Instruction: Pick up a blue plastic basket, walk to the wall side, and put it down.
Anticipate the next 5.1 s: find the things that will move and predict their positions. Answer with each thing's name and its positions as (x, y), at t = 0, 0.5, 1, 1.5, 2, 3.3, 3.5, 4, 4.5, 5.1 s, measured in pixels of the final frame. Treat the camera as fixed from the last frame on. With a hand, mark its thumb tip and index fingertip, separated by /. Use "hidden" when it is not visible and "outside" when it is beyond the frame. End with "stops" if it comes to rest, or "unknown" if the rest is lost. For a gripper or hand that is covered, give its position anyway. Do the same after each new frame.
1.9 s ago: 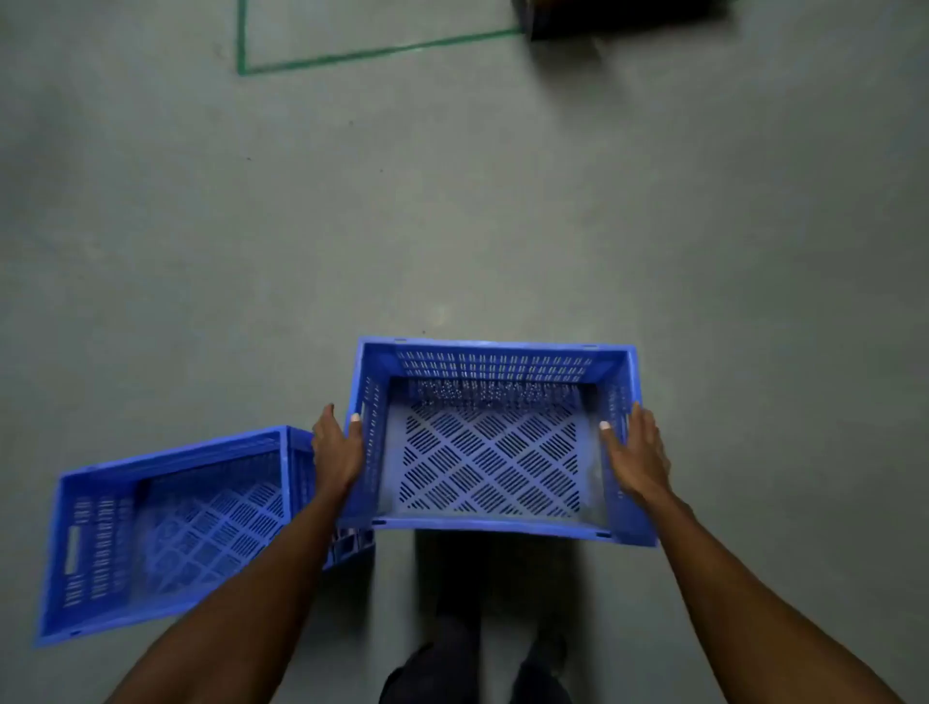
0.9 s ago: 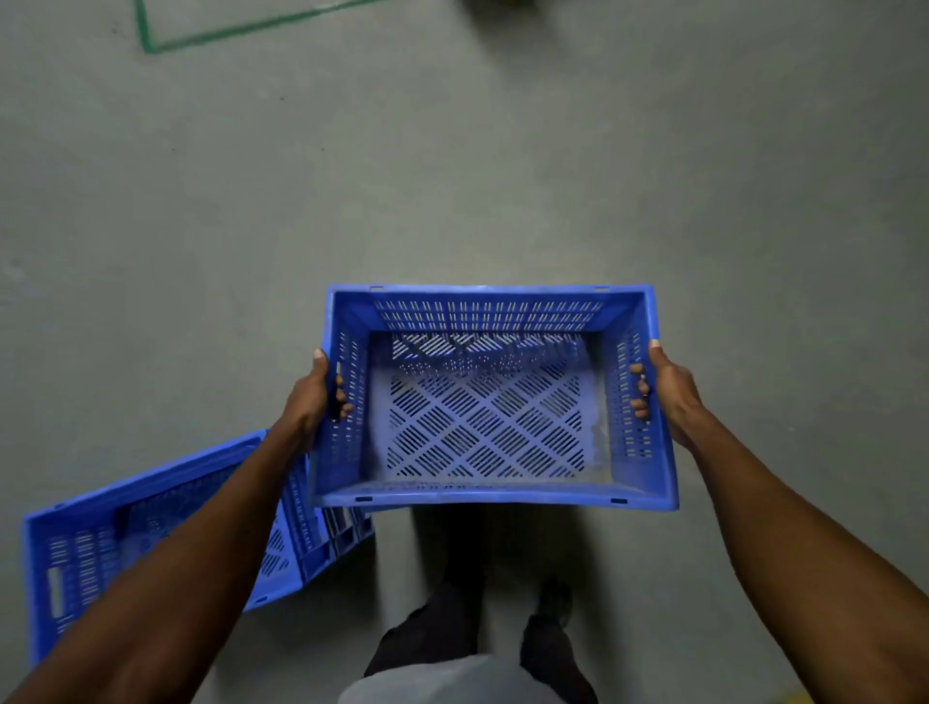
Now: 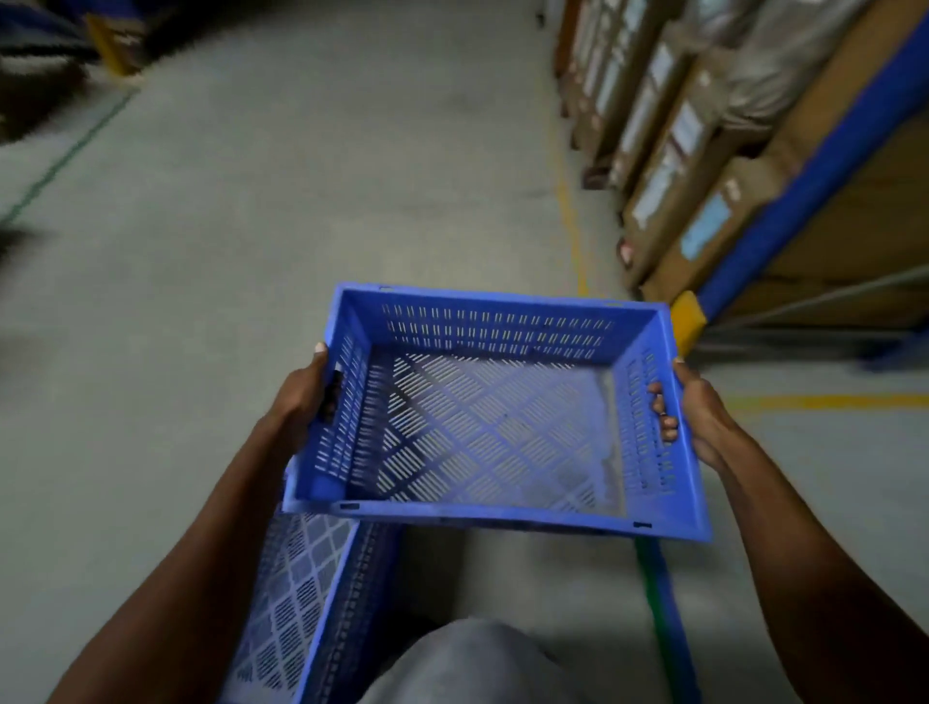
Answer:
blue plastic basket with lattice bottom: (496, 414) (903, 526) outside outside outside outside outside outside outside outside
left hand: (322, 341)/(340, 384) (736, 328)/(720, 371) outside outside outside outside outside outside outside outside
right hand: (674, 361)/(653, 394) outside outside outside outside outside outside outside outside outside

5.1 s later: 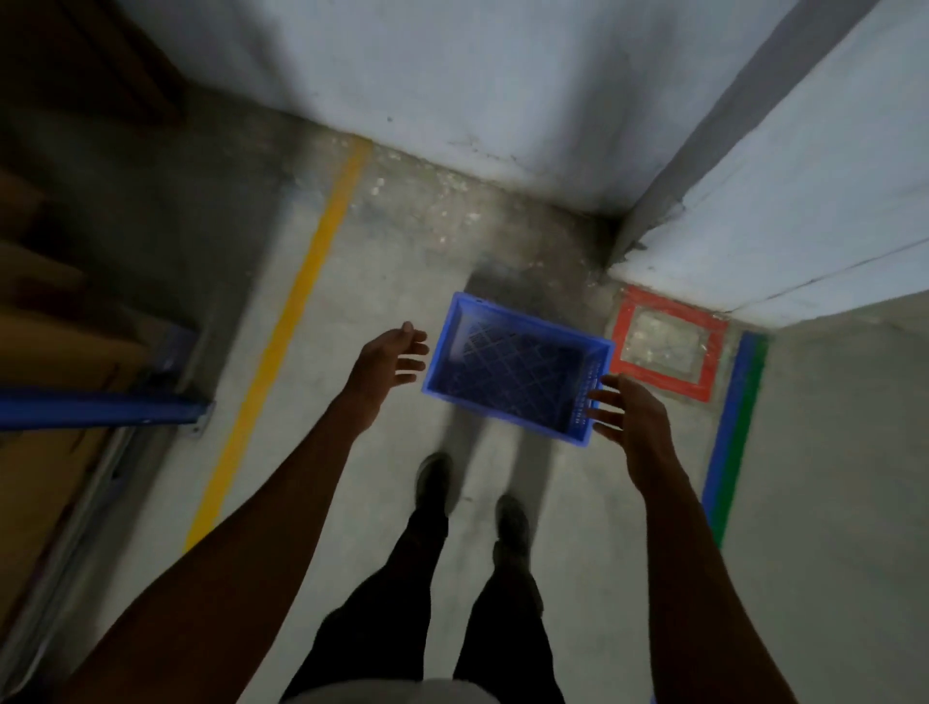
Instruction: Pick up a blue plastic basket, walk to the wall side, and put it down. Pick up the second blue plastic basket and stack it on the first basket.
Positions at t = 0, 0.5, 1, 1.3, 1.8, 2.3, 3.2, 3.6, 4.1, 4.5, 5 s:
left hand: (407, 326)/(425, 343) (154, 600)/(219, 572) outside outside outside outside outside outside outside outside unknown
right hand: (619, 380)/(600, 384) (469, 477)/(453, 479) outside outside outside outside outside outside outside outside unknown

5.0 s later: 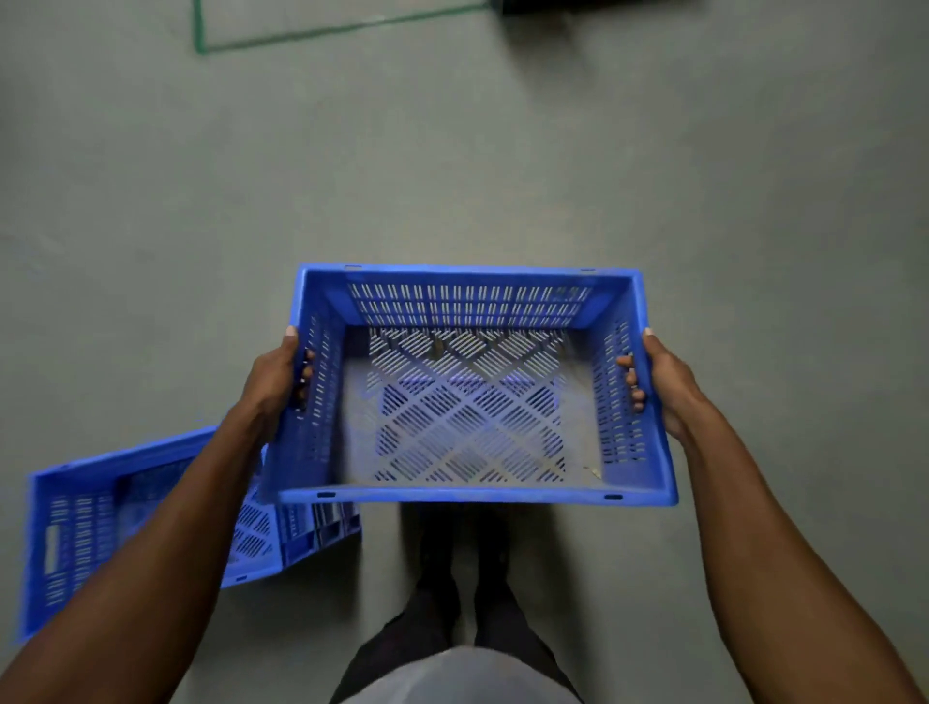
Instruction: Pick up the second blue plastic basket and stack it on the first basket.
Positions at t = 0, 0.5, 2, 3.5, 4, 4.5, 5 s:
blue plastic basket with lattice bottom: (470, 388) (513, 382) outside hidden hidden outside outside
left hand: (293, 326)/(313, 358) (327, 246)/(343, 294) unknown
right hand: (647, 331)/(620, 366) (769, 398)/(709, 428) unknown

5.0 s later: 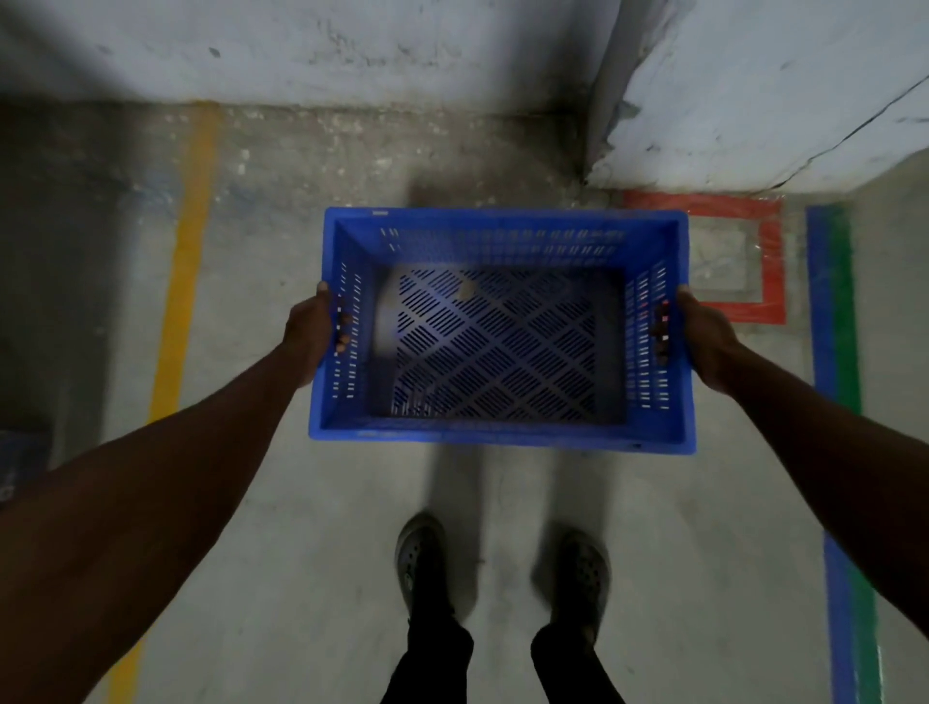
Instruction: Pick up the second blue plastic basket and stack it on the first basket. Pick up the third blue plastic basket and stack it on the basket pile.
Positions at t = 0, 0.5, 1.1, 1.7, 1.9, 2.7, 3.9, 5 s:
blue plastic basket with lattice bottom: (504, 329) (499, 334) (496, 339) (499, 344) (495, 346) (490, 347) hidden hidden
left hand: (323, 282)/(348, 314) (318, 287)/(343, 310) (317, 296)/(341, 313) (320, 306)/(335, 332) (318, 311)/(337, 333) (299, 319)/(300, 324) unknown
right hand: (681, 287)/(659, 318) (678, 287)/(654, 316) (675, 291)/(650, 320) (679, 295)/(654, 326) (680, 297)/(655, 329) (669, 313)/(690, 317) unknown

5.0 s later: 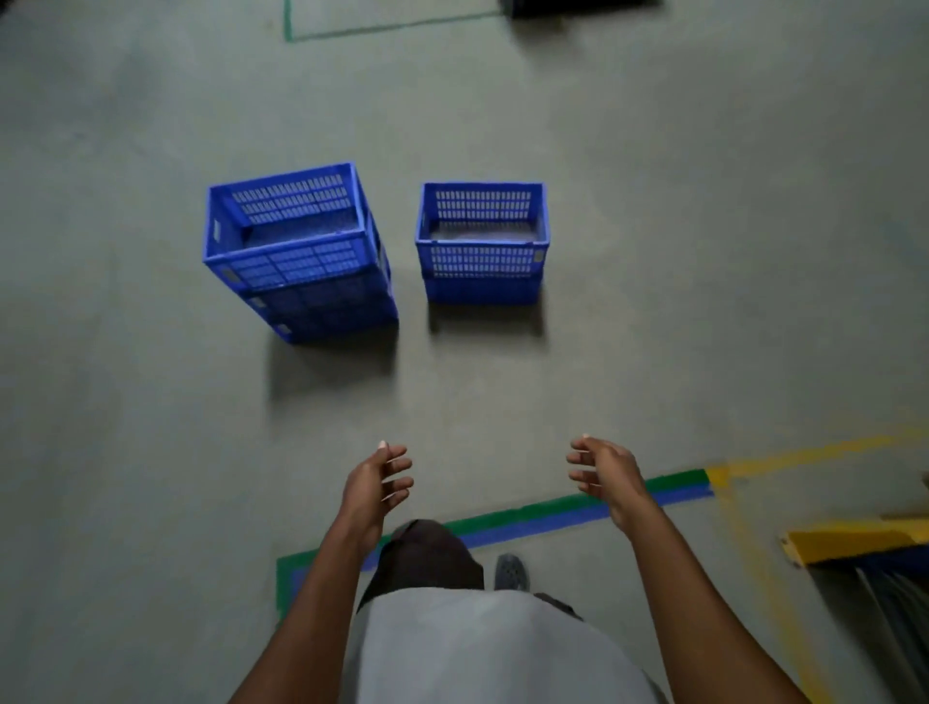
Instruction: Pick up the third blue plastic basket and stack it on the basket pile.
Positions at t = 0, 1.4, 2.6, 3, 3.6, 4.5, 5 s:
blue solid-bottom basket with green spots: (483, 229) (483, 229) (488, 186) (495, 77) (519, 16) (684, 150) (736, 412)
left hand: (389, 447)/(409, 456) (437, 177)/(442, 181) (420, 156)/(424, 170) (408, 35)/(414, 58) outside outside/(697, 21) (922, 242)/(865, 261)
right hand: (584, 442)/(571, 451) (525, 184)/(524, 190) (554, 152)/(549, 167) (588, 35)/(576, 51) outside (785, 223)/(746, 221) (746, 631)/(715, 573)

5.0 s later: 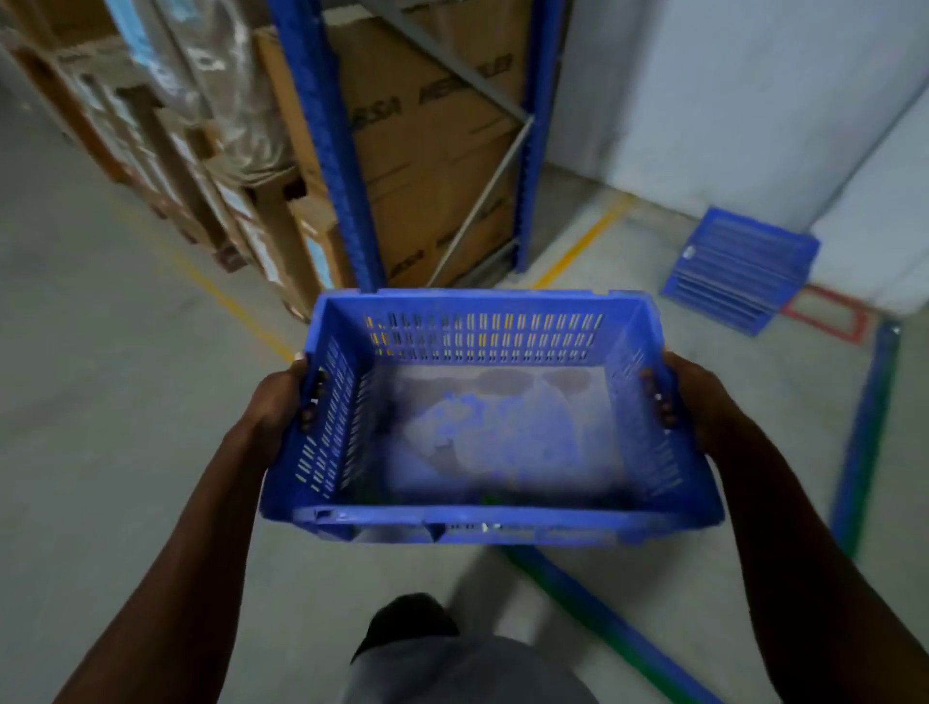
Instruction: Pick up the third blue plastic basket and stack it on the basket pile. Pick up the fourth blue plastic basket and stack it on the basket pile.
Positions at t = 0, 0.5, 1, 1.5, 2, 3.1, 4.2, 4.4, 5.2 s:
blue solid-bottom basket with green spots: (491, 417) (639, 260) (777, 189) (823, 145) (839, 127) (781, 202) stops
left hand: (302, 352)/(325, 381) (522, 183)/(530, 208) (679, 125)/(683, 146) (729, 100)/(730, 120) (764, 92)/(764, 107) (725, 174)/(724, 184) (727, 175)/(714, 182) (736, 157)/(731, 165) (743, 106)/(747, 114)
right hand: (662, 352)/(642, 376) (799, 268)/(777, 282) outside/(905, 218) outside/(928, 161) outside (852, 211)/(839, 220) (851, 205)/(850, 219) (865, 181)/(861, 195) (832, 93)/(815, 115)

